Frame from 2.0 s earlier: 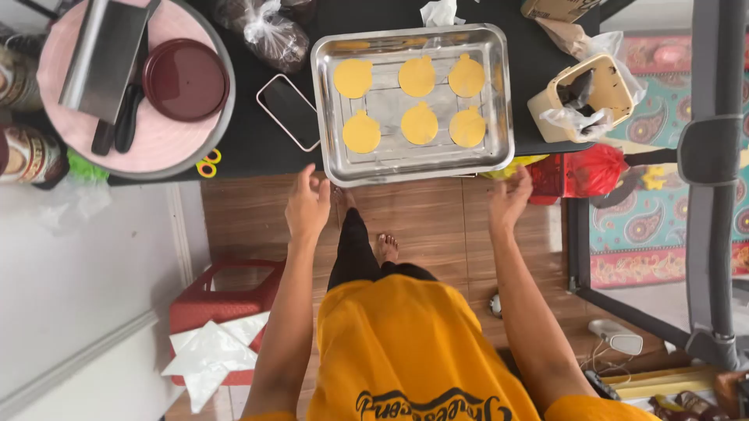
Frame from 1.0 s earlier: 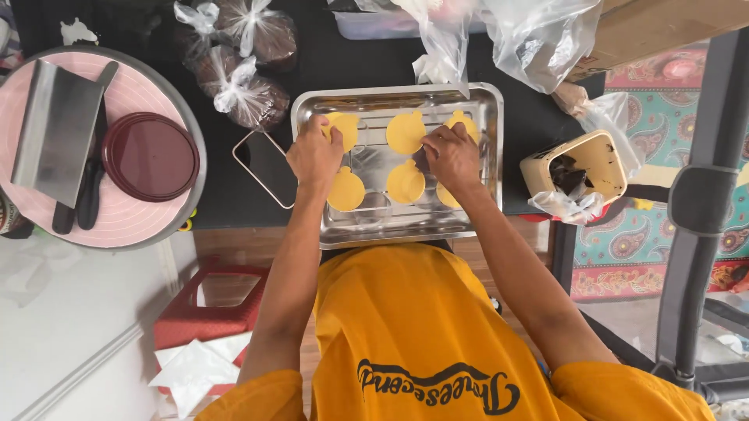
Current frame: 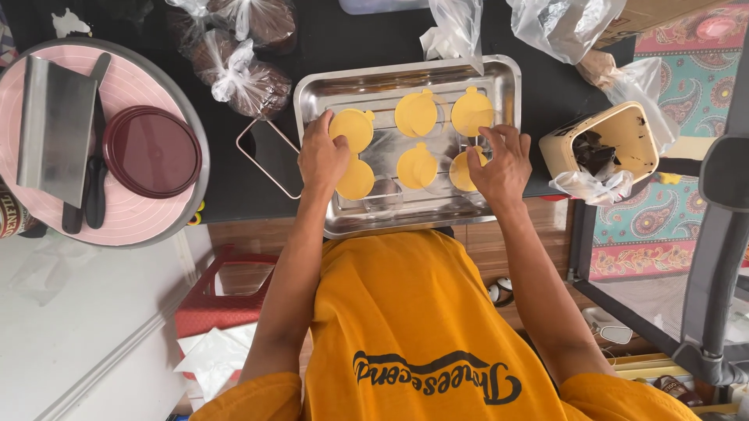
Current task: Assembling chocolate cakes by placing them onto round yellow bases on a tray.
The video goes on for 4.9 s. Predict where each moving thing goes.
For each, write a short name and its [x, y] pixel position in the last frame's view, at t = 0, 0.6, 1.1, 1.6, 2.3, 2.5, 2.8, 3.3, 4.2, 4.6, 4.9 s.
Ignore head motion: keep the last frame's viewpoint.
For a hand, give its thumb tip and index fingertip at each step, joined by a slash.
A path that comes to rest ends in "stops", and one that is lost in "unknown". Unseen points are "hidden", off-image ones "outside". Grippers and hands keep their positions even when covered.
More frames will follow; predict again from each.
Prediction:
steel tray with yellow bases: [407, 145] [407, 145] [407, 145] [407, 145] [407, 145] [407, 145] [409, 153] [413, 145] [409, 144] [398, 145] [388, 154]
left hand: [338, 138]/[327, 110] [335, 125]/[335, 115] [353, 158]/[343, 161] [342, 180]/[336, 182] [347, 183]/[333, 175] [349, 179]/[329, 171] [315, 179]/[298, 167] [313, 164]/[301, 151] [312, 165]/[302, 155] [307, 172]/[298, 162] [303, 173]/[295, 166]
right hand: [472, 150]/[482, 131] [472, 142]/[470, 134] [452, 155]/[454, 147] [431, 196]/[431, 189] [418, 202]/[419, 198] [427, 202]/[431, 188] [484, 195]/[493, 174] [469, 194]/[465, 180] [473, 107]/[475, 90] [426, 44]/[435, 35] [444, 56]/[466, 24]

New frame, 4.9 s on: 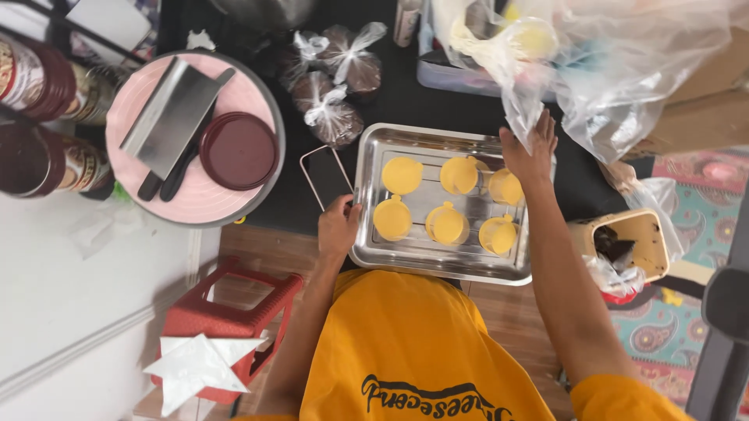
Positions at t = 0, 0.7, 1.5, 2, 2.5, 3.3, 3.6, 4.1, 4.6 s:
clear plastic bag of chocolate cakes: [328, 111] [328, 111] [328, 111] [328, 111] [329, 114] [338, 164] [341, 167] [336, 184] [336, 181]
smartphone in pink case: [326, 178] [326, 178] [326, 178] [326, 178] [328, 178] hidden hidden [266, 172] [266, 172]
pink cake turntable: [194, 138] [195, 159] [188, 166] [182, 156] stops
steel tray with yellow bases: [445, 203] [411, 196] stops
left hand: [358, 204]/[351, 197] [175, 247]/[189, 218] [155, 242]/[172, 220] [239, 240]/[253, 235] [359, 190]/[309, 167] [296, 181]/[295, 190] [296, 182]/[294, 191] [309, 209]/[298, 188] [322, 193]/[321, 185]
right hand: [502, 132]/[526, 110] [421, 187]/[418, 173] [364, 193]/[359, 180] [344, 142]/[347, 113] [337, 127]/[345, 118] [333, 184]/[348, 186] [343, 198]/[349, 192] [340, 222]/[342, 214] [346, 188]/[336, 176]

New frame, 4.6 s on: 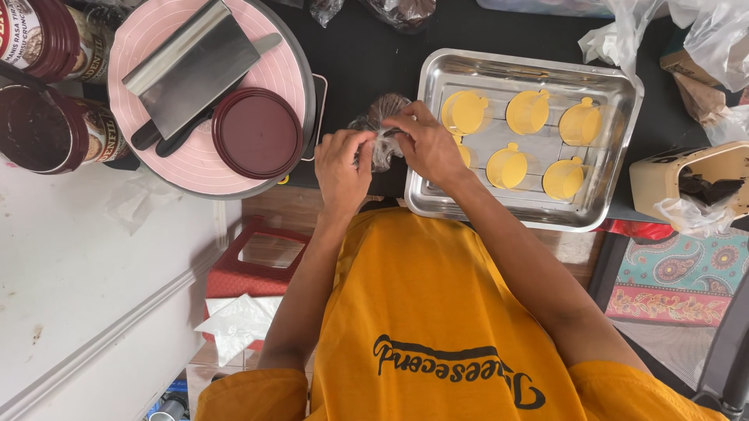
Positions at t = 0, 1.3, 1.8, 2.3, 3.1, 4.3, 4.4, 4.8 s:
left hand: [371, 142]/[371, 134] [377, 145]/[371, 142] [379, 146]/[373, 145] [377, 144]/[372, 141] [377, 144]/[374, 138] [373, 136]/[377, 132] [376, 142]/[374, 134] [387, 145]/[379, 145]
right hand: [398, 137]/[388, 124] [388, 139]/[391, 134] [389, 148]/[376, 125] [394, 149]/[375, 117] [396, 153]/[384, 120] [390, 144]/[391, 136] stops

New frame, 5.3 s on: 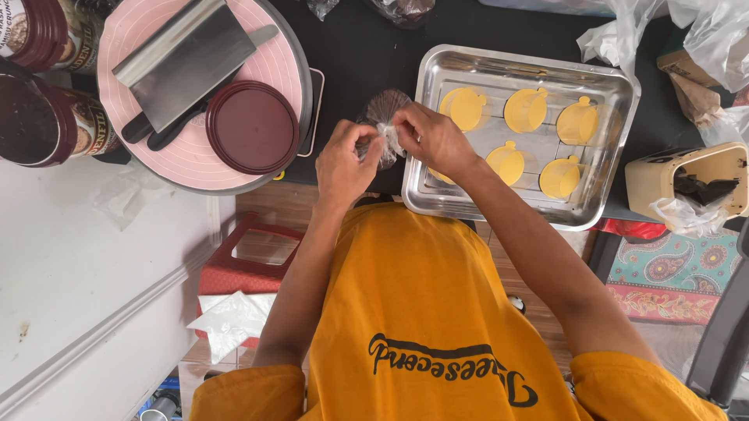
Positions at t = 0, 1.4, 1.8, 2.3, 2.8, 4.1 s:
clear plastic bag of chocolate cakes: [385, 126] [385, 129] [388, 125] [380, 133] [378, 137] [373, 140]
left hand: [383, 141]/[375, 137] [376, 157]/[365, 140] [374, 154]/[369, 154] [376, 163]/[364, 179] [375, 178]/[350, 125] [353, 172]/[356, 153]
right hand: [400, 133]/[403, 124] [412, 93]/[415, 89] [387, 149]/[388, 145] [393, 136]/[403, 141] [402, 144]/[390, 112] [394, 164]/[379, 134]

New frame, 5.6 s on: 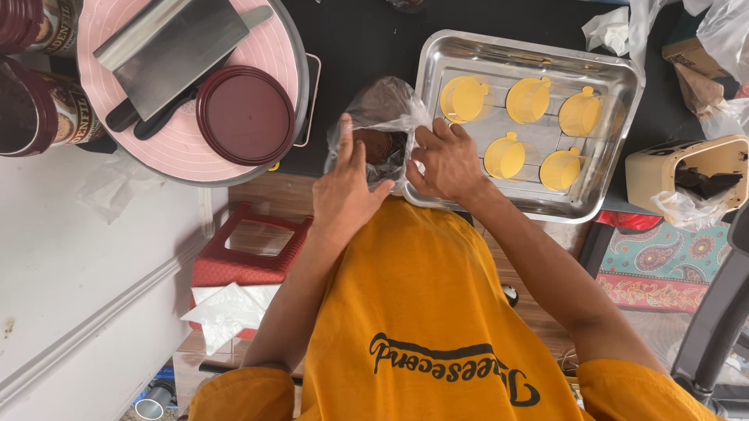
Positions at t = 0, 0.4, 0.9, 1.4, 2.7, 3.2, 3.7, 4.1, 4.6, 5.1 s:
clear plastic bag of chocolate cakes: [377, 129] [370, 122] [350, 121] [361, 121] [359, 132] [366, 124] [363, 127] [358, 128] stops
round chocolate cake slice: hidden hidden hidden hidden [365, 145] [442, 91] [503, 86] [483, 101] [471, 108] [474, 103]
left hand: [391, 185]/[354, 132] [372, 169]/[330, 109] [346, 151]/[339, 126] [331, 134]/[334, 115] [330, 135]/[335, 120] [330, 140]/[337, 121] [330, 138]/[334, 116] [335, 128]/[331, 116] [338, 127]/[324, 121] [339, 126]/[329, 112]
right hand: [412, 164]/[420, 161] [394, 131]/[389, 94] [369, 135]/[354, 117] [360, 160]/[368, 129] [379, 160]/[384, 138] [451, 106]/[455, 100] [512, 89]/[515, 82] [488, 102]/[496, 88] [471, 111]/[488, 87] [482, 106]/[491, 93]

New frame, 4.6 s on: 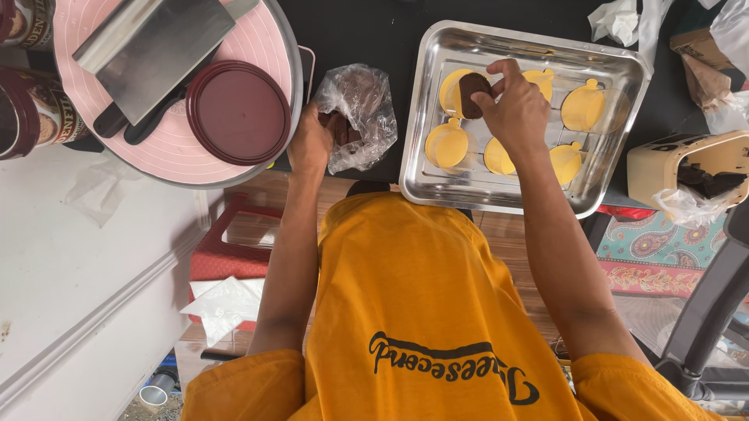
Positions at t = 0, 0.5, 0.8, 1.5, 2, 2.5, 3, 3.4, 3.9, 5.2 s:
clear plastic bag of chocolate cakes: [355, 118] [354, 117] [355, 118] [357, 117] [353, 115] [353, 115] [353, 115] [354, 104] [361, 117] [372, 114]
left hand: [336, 114]/[321, 109] [337, 113]/[327, 99] [337, 114]/[325, 106] [326, 126]/[326, 117] [450, 107]/[445, 77] [454, 83]/[438, 79] [470, 126]/[469, 103] [336, 131]/[336, 123] [341, 139]/[323, 116] [346, 139]/[325, 126]
right hand: [474, 98]/[492, 73] [486, 93]/[495, 79] [465, 103]/[515, 54] [500, 85]/[500, 79] [511, 88]/[499, 85] [507, 90]/[497, 85] [514, 92]/[515, 75] [386, 148]/[368, 132] [388, 148]/[380, 132] [392, 141]/[391, 127]

